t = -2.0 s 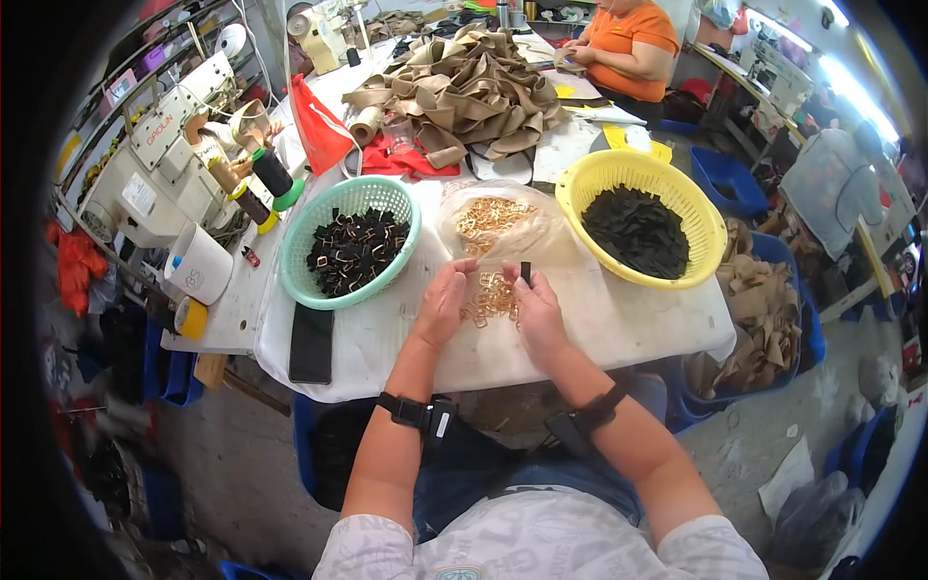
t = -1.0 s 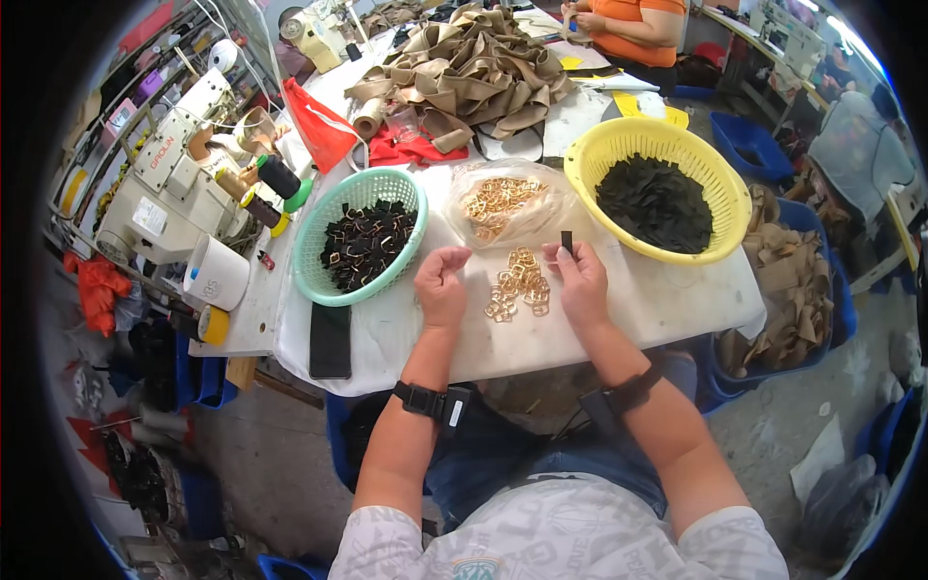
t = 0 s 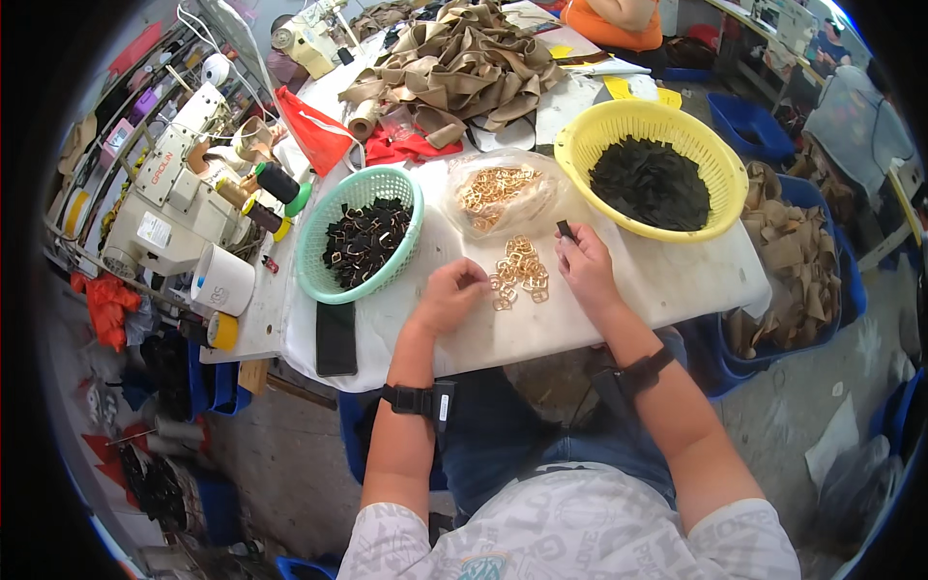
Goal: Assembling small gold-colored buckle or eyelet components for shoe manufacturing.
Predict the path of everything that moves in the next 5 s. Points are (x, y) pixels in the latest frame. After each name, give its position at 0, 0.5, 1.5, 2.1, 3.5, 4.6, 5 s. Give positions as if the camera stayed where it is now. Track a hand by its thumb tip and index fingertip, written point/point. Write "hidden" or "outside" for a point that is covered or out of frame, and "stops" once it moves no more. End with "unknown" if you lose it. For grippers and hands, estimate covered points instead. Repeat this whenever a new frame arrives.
short black fabric strip: (566, 231) (557, 233) (545, 273) (541, 276) (540, 270) stops
small gold metal buckle: (492, 281) (494, 249) (509, 263) (518, 273) (524, 273) stops
left hand: (486, 285)/(484, 281) (488, 250)/(493, 249) (501, 262)/(506, 264) (514, 269)/(514, 277) (522, 274)/(521, 276) stops
right hand: (562, 238)/(556, 236) (556, 242)/(548, 237) (532, 276)/(531, 270) (531, 279)/(531, 272) (538, 274)/(538, 267) stops

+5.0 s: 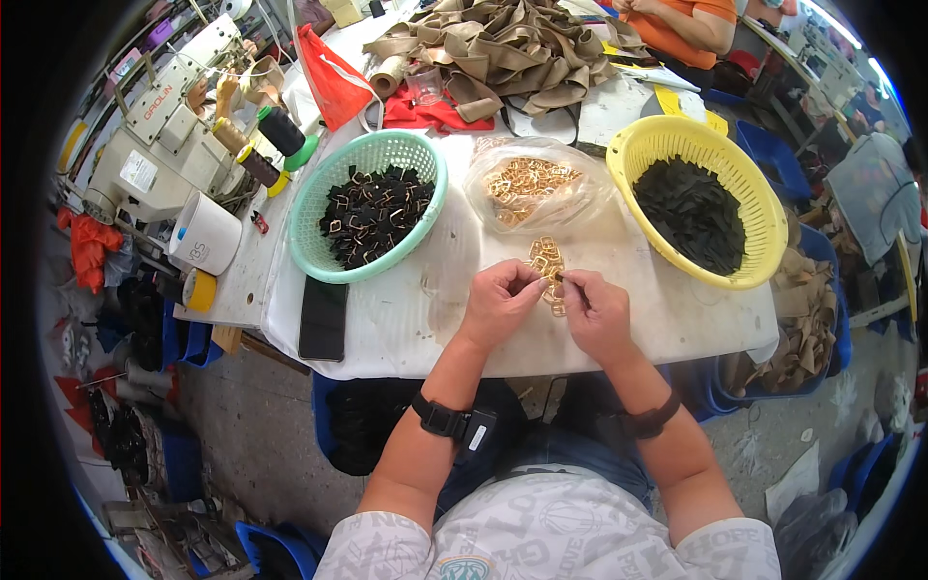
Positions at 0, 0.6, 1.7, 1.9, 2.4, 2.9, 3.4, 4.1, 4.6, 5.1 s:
left hand: (544, 281)/(542, 284) (550, 279)/(548, 280) (538, 273)/(537, 273) (537, 272)/(539, 271) (538, 265)/(538, 265) (538, 257)/(536, 261) (540, 263)/(546, 265) (539, 270)/(543, 277) (545, 279)/(544, 285) (546, 275)/(543, 283)

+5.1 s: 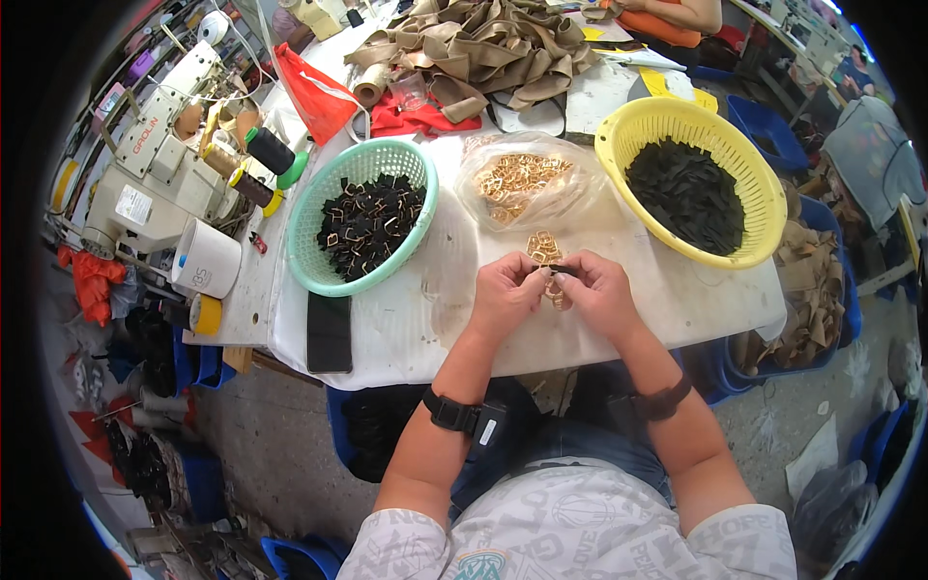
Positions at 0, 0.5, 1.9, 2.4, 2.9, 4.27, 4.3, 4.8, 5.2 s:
right hand: (560, 277)/(554, 269) (564, 272)/(558, 273) (568, 266)/(556, 267) (564, 268)/(560, 269) (570, 260)/(565, 264) stops

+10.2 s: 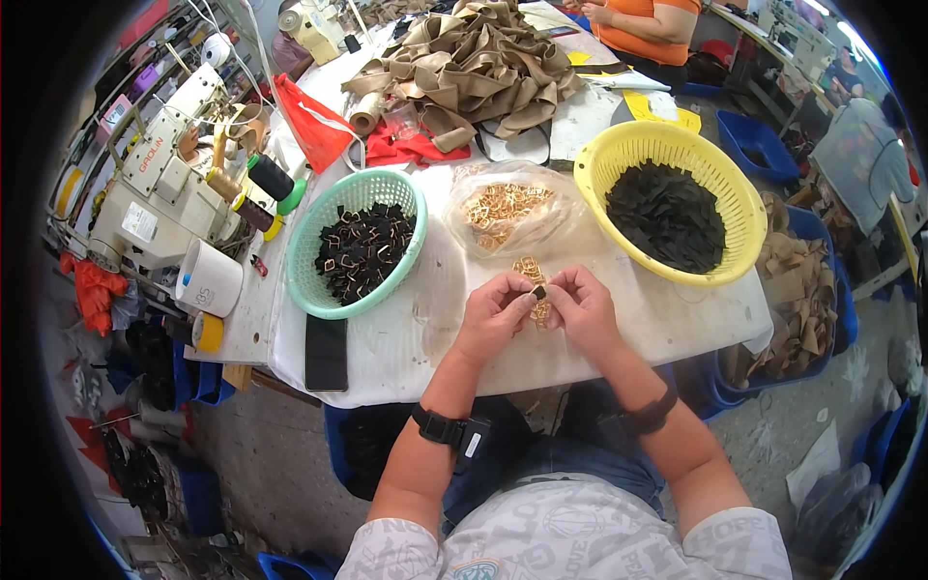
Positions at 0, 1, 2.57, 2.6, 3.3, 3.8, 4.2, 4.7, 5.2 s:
left hand: (533, 298)/(532, 292) (538, 302)/(538, 296) (542, 308)/(541, 310) (541, 307)/(540, 309) (529, 298)/(528, 299) stops
right hand: (549, 289)/(549, 289) (554, 298)/(557, 293) (541, 306)/(547, 300) (540, 307)/(545, 299) (550, 300)/(546, 296) (545, 308)/(544, 307) (546, 307)/(545, 306) (547, 305)/(548, 297) (535, 316)/(538, 294)

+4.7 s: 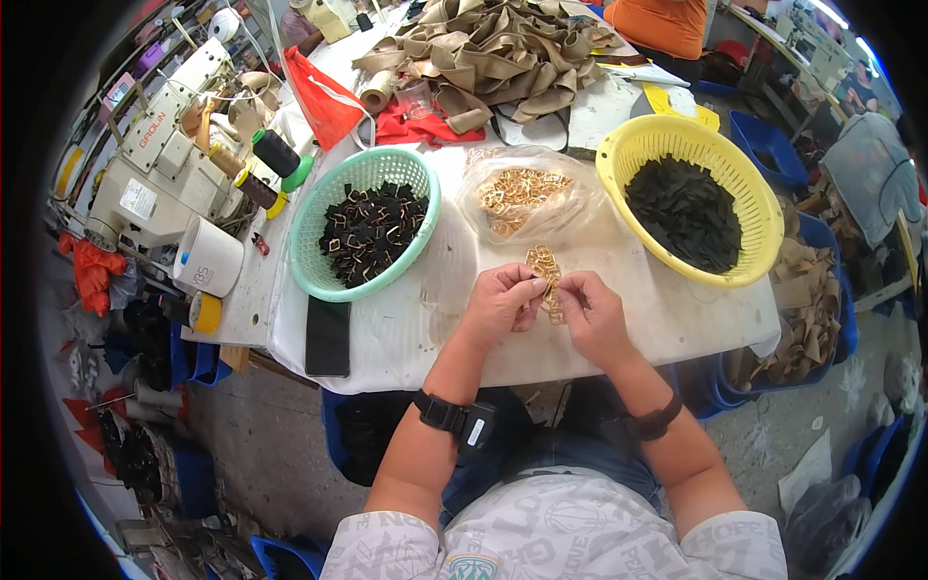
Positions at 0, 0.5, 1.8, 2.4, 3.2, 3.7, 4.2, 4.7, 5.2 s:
left hand: (541, 280)/(538, 287) (544, 284)/(543, 290) (540, 271)/(540, 278) (550, 275)/(552, 278) (358, 189)/(350, 188) (434, 127)/(444, 135) (453, 129)/(452, 143) (407, 124)/(434, 137) (456, 154)/(478, 156)
right hand: (561, 296)/(563, 288) (548, 307)/(554, 284) (561, 277)/(557, 291) (563, 273)/(559, 289) (552, 280)/(551, 288) (468, 362)/(478, 358) (454, 376)/(477, 357) (464, 386)/(486, 369) (482, 370)/(502, 354)

